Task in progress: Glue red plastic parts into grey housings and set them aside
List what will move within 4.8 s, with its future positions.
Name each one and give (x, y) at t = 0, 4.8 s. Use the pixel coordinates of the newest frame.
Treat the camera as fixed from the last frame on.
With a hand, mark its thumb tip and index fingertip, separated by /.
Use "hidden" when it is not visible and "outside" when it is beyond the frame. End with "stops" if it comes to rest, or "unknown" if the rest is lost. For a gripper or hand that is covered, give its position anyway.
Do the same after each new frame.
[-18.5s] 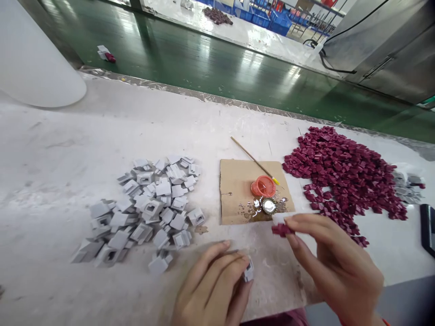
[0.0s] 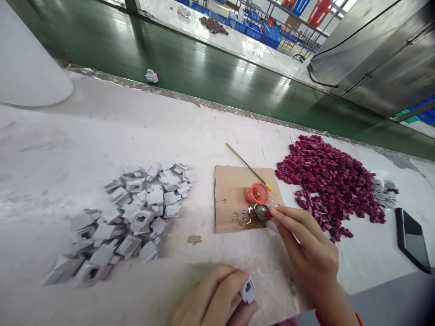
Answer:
right hand: (282, 223)/(269, 212) (287, 244)/(286, 235)

